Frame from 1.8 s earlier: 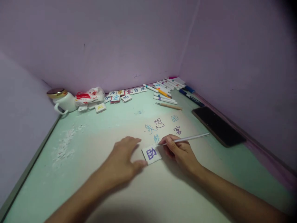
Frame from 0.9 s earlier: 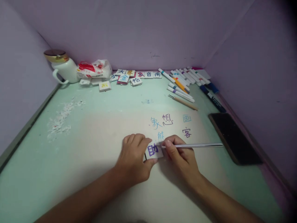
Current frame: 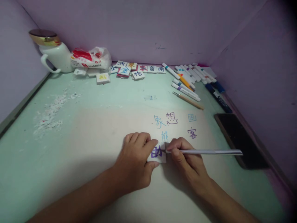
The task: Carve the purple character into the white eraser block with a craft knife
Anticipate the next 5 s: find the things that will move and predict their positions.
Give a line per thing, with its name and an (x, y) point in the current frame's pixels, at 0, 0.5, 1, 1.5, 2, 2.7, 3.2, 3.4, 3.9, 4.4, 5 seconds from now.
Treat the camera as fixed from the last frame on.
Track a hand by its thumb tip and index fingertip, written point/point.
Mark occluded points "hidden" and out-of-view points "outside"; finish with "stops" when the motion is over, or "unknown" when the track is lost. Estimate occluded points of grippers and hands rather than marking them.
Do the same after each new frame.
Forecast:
silver craft knife: (201, 152) (201, 153) (200, 156) (199, 158) (199, 158) (200, 157) (206, 156) (202, 156) (200, 159) (200, 162) (200, 163)
left hand: (154, 160)/(158, 147) (153, 160)/(157, 147) (153, 160)/(157, 147) (154, 159)/(157, 148) (154, 158)/(157, 148) (154, 159)/(157, 148) (165, 170)/(157, 143) (160, 165)/(158, 141) (161, 163)/(157, 142) (159, 161)/(157, 143) (158, 160)/(157, 144)
right hand: (173, 148)/(170, 154) (171, 148)/(170, 156) (169, 151)/(167, 157) (167, 153)/(169, 160) (167, 153)/(170, 160) (168, 152)/(171, 161) (172, 149)/(172, 156) (169, 150)/(169, 156) (166, 152)/(167, 157) (165, 152)/(168, 159) (165, 153)/(168, 160)

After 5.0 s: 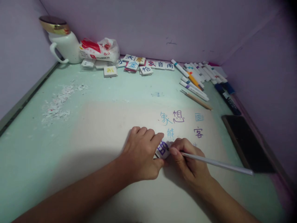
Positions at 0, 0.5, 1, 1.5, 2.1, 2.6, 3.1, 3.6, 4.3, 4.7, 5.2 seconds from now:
silver craft knife: (208, 161) (209, 160) (209, 161) (213, 155) (210, 156) (210, 156) (211, 157) (211, 157) (213, 156) (212, 149) (213, 152)
left hand: (163, 156)/(162, 140) (164, 156)/(163, 140) (165, 157)/(163, 140) (166, 160)/(163, 138) (165, 160)/(163, 139) (164, 158)/(162, 139) (164, 157)/(163, 138) (164, 157)/(163, 138) (164, 158)/(164, 139) (161, 155)/(163, 138) (156, 155)/(166, 140)
right hand: (172, 150)/(175, 156) (173, 151)/(176, 158) (172, 150)/(177, 159) (178, 147)/(176, 152) (176, 147)/(175, 153) (174, 147)/(178, 155) (175, 147)/(178, 156) (174, 146)/(178, 157) (178, 148)/(179, 157) (182, 146)/(179, 154) (181, 148)/(179, 155)

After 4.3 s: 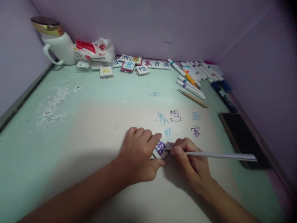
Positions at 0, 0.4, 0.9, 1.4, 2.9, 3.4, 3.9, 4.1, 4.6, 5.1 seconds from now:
silver craft knife: (209, 155) (208, 148) (209, 151) (207, 150) (206, 151) (212, 150) (207, 153) (206, 155) stops
left hand: (162, 158)/(161, 139) (158, 156)/(160, 138) (153, 155)/(163, 140) (157, 153)/(163, 141) (157, 152)/(162, 141) (155, 155)/(160, 139) (157, 155)/(161, 138) (157, 156)/(161, 139) (157, 155)/(161, 139) (164, 159)/(161, 136)

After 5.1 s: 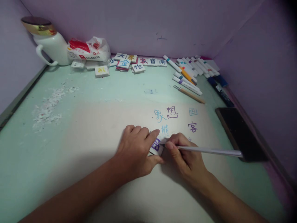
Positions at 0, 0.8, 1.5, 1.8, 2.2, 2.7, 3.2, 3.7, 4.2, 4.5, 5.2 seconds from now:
silver craft knife: (201, 150) (199, 153) (199, 155) (199, 154) (198, 155) (197, 159) stops
left hand: (161, 156)/(158, 133) (159, 154)/(156, 137) (158, 154)/(156, 137) (159, 155)/(156, 136) (160, 154)/(156, 136) (160, 153)/(156, 137) (159, 154)/(156, 136) (160, 154)/(156, 137) (160, 155)/(155, 137) (153, 153)/(155, 139) (153, 153)/(154, 138)
right hand: (168, 143)/(170, 152) (168, 146)/(171, 155) (168, 147)/(170, 155) (168, 148)/(170, 155) (168, 147)/(170, 156) (168, 148)/(170, 156) (168, 149)/(171, 158) (169, 150)/(171, 159) (169, 150)/(171, 159) (169, 151)/(172, 161) (168, 152)/(173, 162)

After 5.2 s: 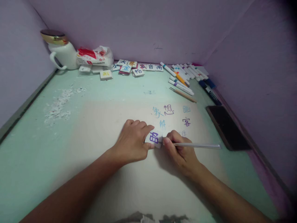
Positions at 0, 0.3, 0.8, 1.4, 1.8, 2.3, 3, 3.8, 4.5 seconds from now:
white eraser block with purple character: (154, 139) (154, 139) (154, 139) (155, 135) (155, 136) (156, 135) (157, 128) (168, 123) (168, 124)
silver craft knife: (189, 145) (189, 145) (189, 144) (197, 131) (196, 130) (195, 121) (200, 137) (203, 137) (201, 140)
left hand: (153, 145)/(153, 131) (152, 144)/(153, 130) (153, 145)/(153, 131) (147, 137)/(157, 127) (156, 145)/(152, 129) (150, 140)/(154, 126) (151, 135)/(149, 122) (140, 134)/(142, 127) (139, 125)/(136, 119)
right hand: (166, 140)/(170, 149) (166, 139)/(170, 149) (165, 140)/(171, 150) (178, 128)/(178, 139) (177, 126)/(176, 137) (176, 116)/(174, 127) (176, 127)/(172, 127) (179, 125)/(181, 123) unknown

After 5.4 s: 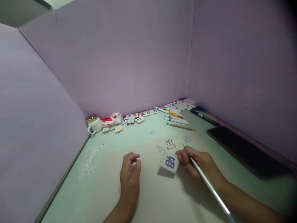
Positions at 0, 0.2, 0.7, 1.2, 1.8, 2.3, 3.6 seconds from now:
white eraser block with purple character: (170, 162) (172, 160) (186, 137) (176, 150) (166, 168) (167, 179) (171, 183)
silver craft knife: (205, 178) (210, 167) (222, 154) (209, 158) (208, 176) (206, 175) (205, 172)
left hand: (138, 160)/(139, 158) (130, 148)/(130, 149) (222, 217)/(213, 184) (117, 156)/(110, 146) (166, 181)/(161, 162) (169, 192)/(159, 164) (159, 187)/(163, 164)
right hand: (180, 162)/(191, 167) (180, 151)/(193, 154) (193, 138)/(205, 143) (183, 146)/(195, 149) (174, 164)/(188, 166) (176, 161)/(188, 166) (178, 160)/(186, 161)

